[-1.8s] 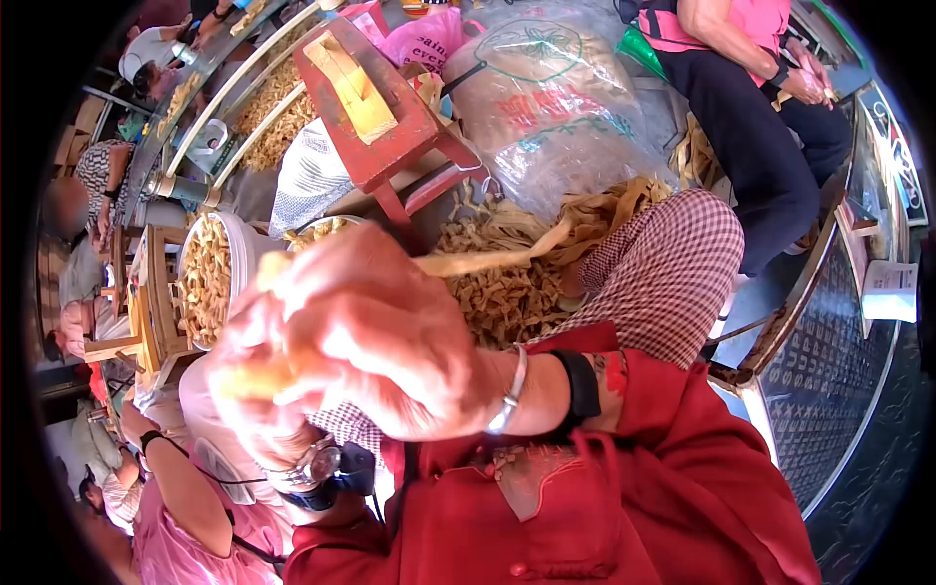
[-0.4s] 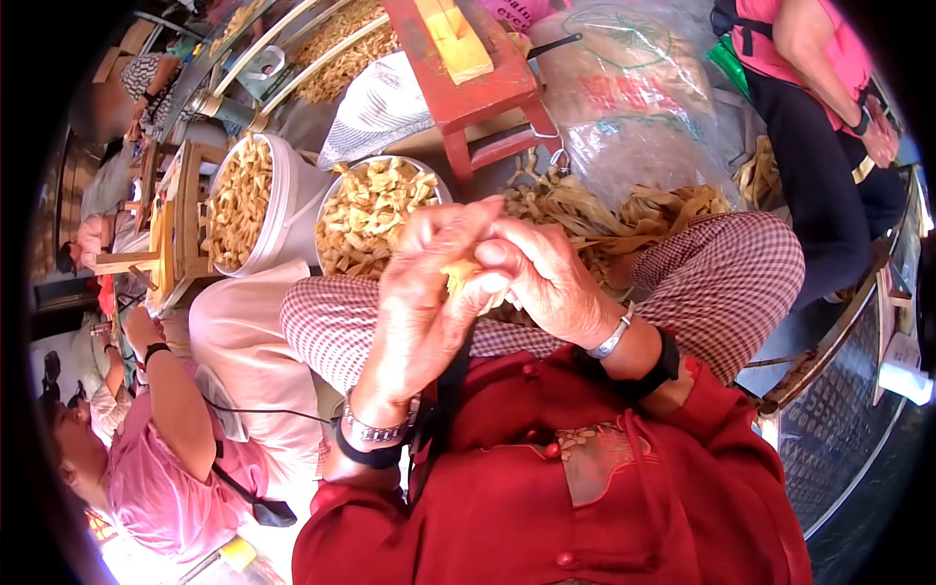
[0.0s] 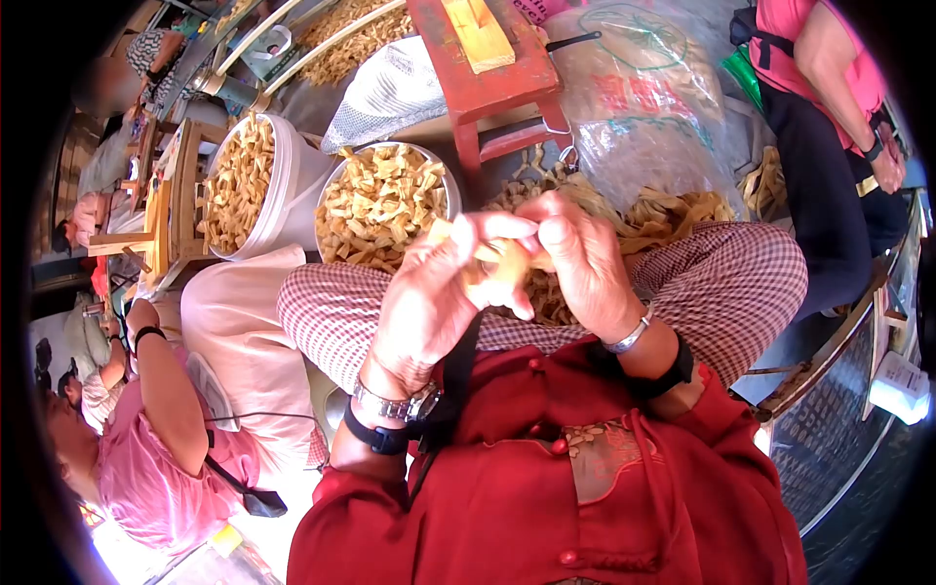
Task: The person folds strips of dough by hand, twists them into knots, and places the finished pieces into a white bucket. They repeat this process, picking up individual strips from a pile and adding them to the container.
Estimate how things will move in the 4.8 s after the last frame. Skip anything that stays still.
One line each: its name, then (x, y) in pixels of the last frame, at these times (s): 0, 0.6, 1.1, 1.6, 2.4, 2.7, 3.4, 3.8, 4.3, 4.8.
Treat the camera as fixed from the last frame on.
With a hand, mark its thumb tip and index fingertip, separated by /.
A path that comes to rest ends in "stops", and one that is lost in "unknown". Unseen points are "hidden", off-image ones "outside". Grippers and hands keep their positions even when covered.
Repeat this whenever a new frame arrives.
long pale yellow dough strip: (505, 269) (499, 219) (480, 54) (491, 13) (485, 241) (512, 253) (492, 270) (488, 296) (510, 302) (504, 245)
left hand: (458, 218)/(528, 228) (462, 182)/(481, 193) (417, 41)/(424, 53) (450, 1)/(451, 11) (487, 173)/(515, 195) (469, 197)/(472, 227) (475, 269)/(465, 252) (476, 297)/(490, 236) (471, 259)/(523, 261) (385, 214)/(458, 220)
right hand: (540, 215)/(528, 232) (537, 237)/(540, 237) (538, 53)/(555, 62) (518, 10)/(525, 12) (441, 328)/(457, 317) (544, 199)/(524, 201) (503, 253)/(496, 245) (499, 244)/(502, 249) (531, 226)/(509, 216) (568, 238)/(571, 239)

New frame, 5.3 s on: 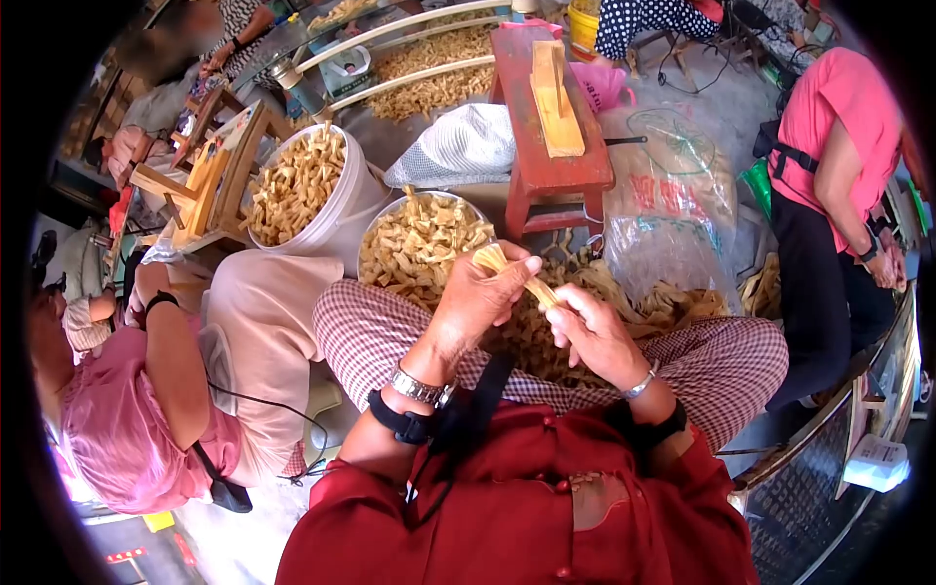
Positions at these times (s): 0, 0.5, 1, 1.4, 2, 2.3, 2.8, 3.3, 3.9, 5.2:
long pale yellow dough strip: (535, 288) (559, 135) (576, 93) (610, 127) (539, 291) (577, 307) (565, 307) (574, 317) (559, 333) (581, 112)
left hand: (529, 258)/(530, 269) (518, 104)/(517, 119) (542, 76)/(545, 87) (551, 135)/(542, 158) (543, 253)/(559, 269) (545, 268)/(539, 293) (567, 296)/(560, 287) (574, 317)/(589, 284) (559, 285)/(590, 306) (548, 91)/(553, 104)
right hand: (553, 314)/(551, 319) (611, 148)/(618, 163) (607, 99)/(616, 109) (625, 147)/(612, 154) (525, 339)/(525, 350) (618, 270)/(594, 268) (574, 291)/(563, 297) (595, 291)/(576, 302) (613, 289)/(590, 297) (619, 124)/(632, 130)

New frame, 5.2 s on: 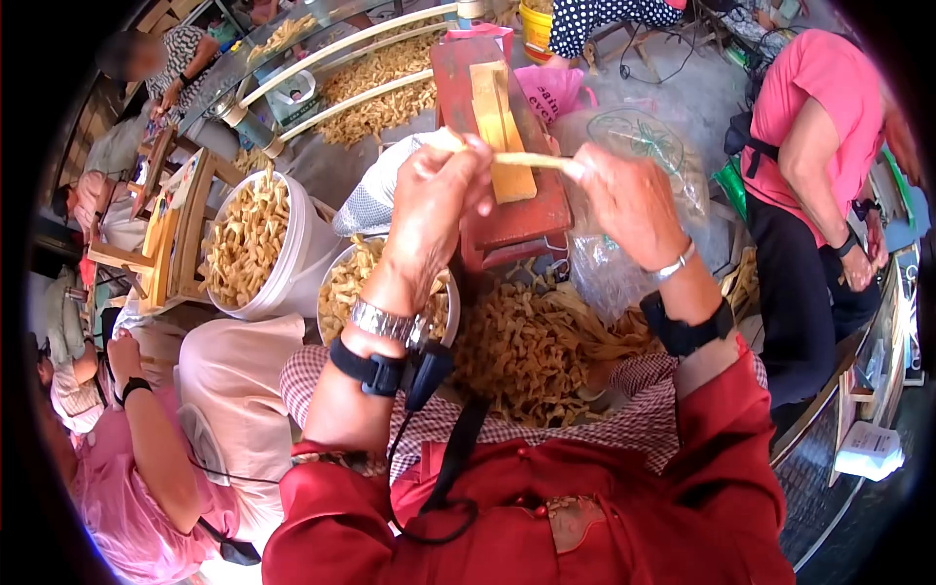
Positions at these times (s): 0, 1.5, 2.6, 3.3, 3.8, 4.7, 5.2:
long pale yellow dough strip: (526, 161) (499, 364) (496, 410) (498, 406) (519, 388) (538, 445) (488, 448)
left hand: (485, 141)/(491, 158) (501, 331)/(519, 342) (484, 396)/(494, 364) (477, 379)/(525, 387) (494, 375)/(505, 377) (386, 395)/(474, 377) (492, 444)/(527, 447)
right hand: (574, 169)/(589, 172) (479, 442)/(478, 438) (511, 394)/(508, 387) (545, 390)/(543, 391) (550, 396)/(566, 391) (536, 456)/(557, 442) (535, 411)/(498, 399)

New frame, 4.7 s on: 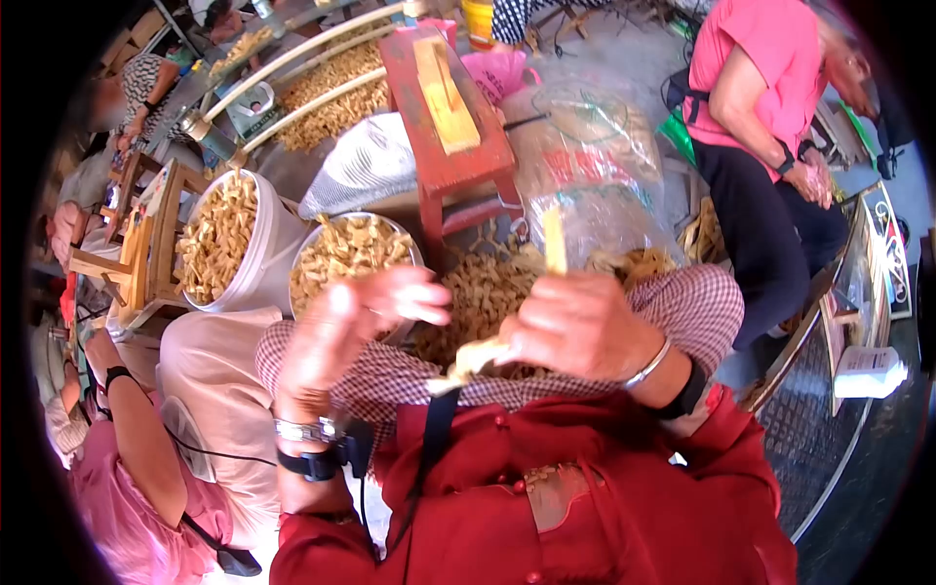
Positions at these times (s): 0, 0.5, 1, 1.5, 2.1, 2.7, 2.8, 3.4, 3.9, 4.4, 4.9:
long pale yellow dough strip: (505, 344) (455, 358) (494, 298) (505, 272) (487, 276) (490, 275) (486, 269) (488, 289) (488, 306) (515, 312) (513, 307)
left hand: (343, 280)/(430, 276) (456, 345)/(494, 350) (491, 322)/(517, 298) (508, 286)/(510, 279) (486, 263)/(489, 281) (491, 275)/(496, 273) (489, 277)/(491, 270) (489, 289)/(491, 282) (489, 300)/(482, 286) (500, 330)/(517, 305) (494, 321)/(496, 291)
right hand: (504, 357)/(523, 338) (499, 318)/(457, 300) (486, 295)/(458, 242) (507, 295)/(495, 292) (497, 321)/(494, 305) (509, 296)/(504, 284) (509, 298)/(497, 275) (504, 307)/(501, 283) (513, 293)/(503, 305) (545, 270)/(535, 279) (554, 266)/(510, 283)

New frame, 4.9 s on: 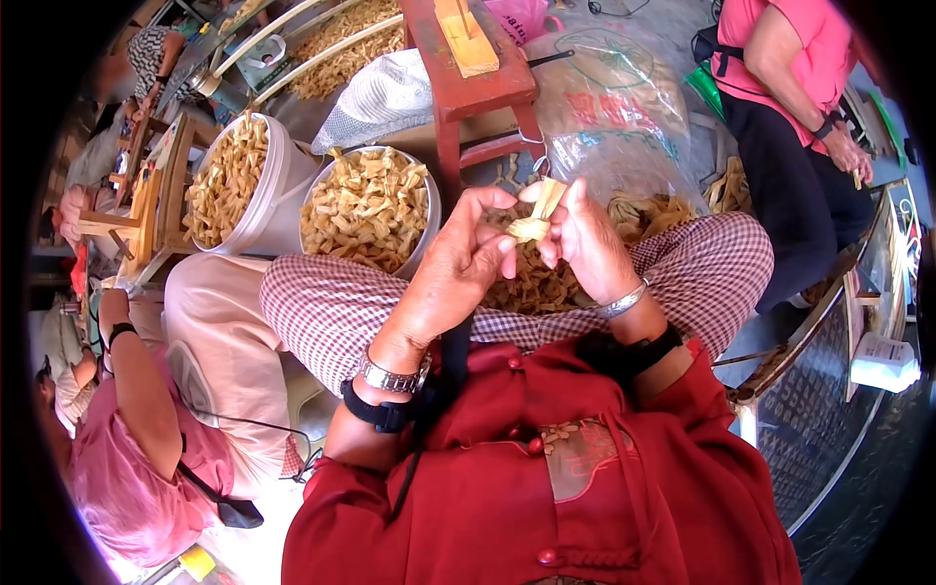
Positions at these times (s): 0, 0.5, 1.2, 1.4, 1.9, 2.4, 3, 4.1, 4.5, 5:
long pale yellow dough strip: (532, 224) (550, 210) (547, 217) (547, 216) (553, 194) (479, 9) (474, 25) (470, 13) (484, 29) hidden
left hand: (511, 237)/(514, 205) (509, 242)/(504, 215) (502, 241)/(520, 222) (502, 232)/(520, 213) (500, 218)/(507, 216) (446, 8)/(444, 14) (450, 24)/(445, 23) (449, 17)/(447, 12) (439, 25)/(441, 25) (483, 64)/(488, 82)
right hand: (577, 181)/(529, 201) (516, 225)/(505, 234) (562, 182)/(533, 212) (576, 171)/(533, 210) (545, 181)/(553, 185) outside/(496, 4) (482, 16)/(488, 19) (487, 9)/(484, 12) (489, 23)/(486, 23) (529, 24)/(525, 20)

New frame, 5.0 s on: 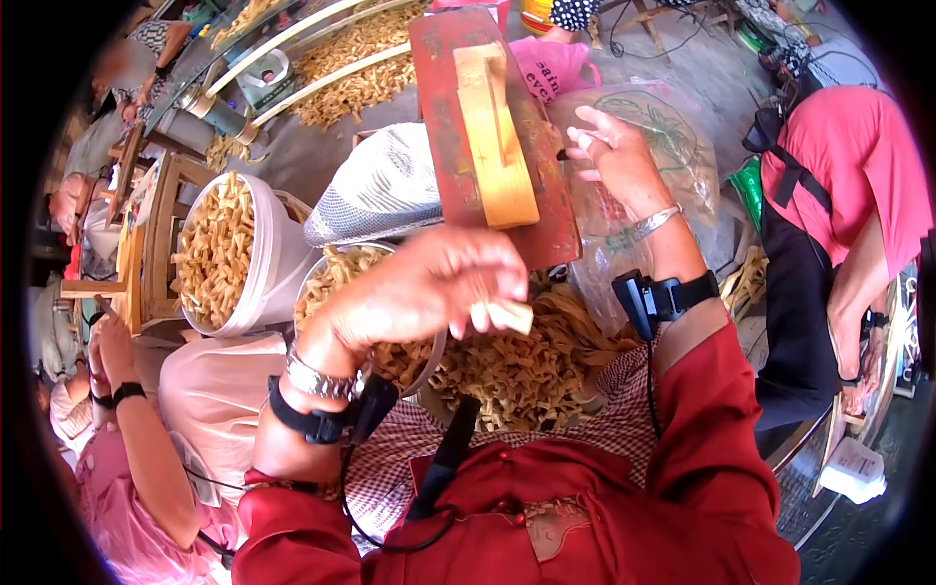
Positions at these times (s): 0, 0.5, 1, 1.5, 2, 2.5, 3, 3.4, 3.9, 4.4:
long pale yellow dough strip: hidden hidden hidden hidden (597, 348) (598, 356) (610, 328) (623, 312) (648, 340) (576, 336)
left hand: (521, 284)/(523, 300) (505, 386)/(509, 372) (505, 383)/(523, 353) (508, 380)/(520, 349) (553, 335)/(572, 311) (571, 347)/(583, 345) (580, 316)/(578, 320) (600, 311)/(600, 317) (605, 333)/(596, 360) (565, 321)/(571, 333)
right hand: (581, 131)/(575, 118) (612, 340)/(614, 338) (629, 331)/(628, 326) (631, 338)/(629, 333) (638, 333)/(634, 328) (634, 343)/(633, 338) (633, 325)/(649, 329) (660, 286)/(626, 275) (697, 285)/(662, 290) (551, 414)/(537, 394)

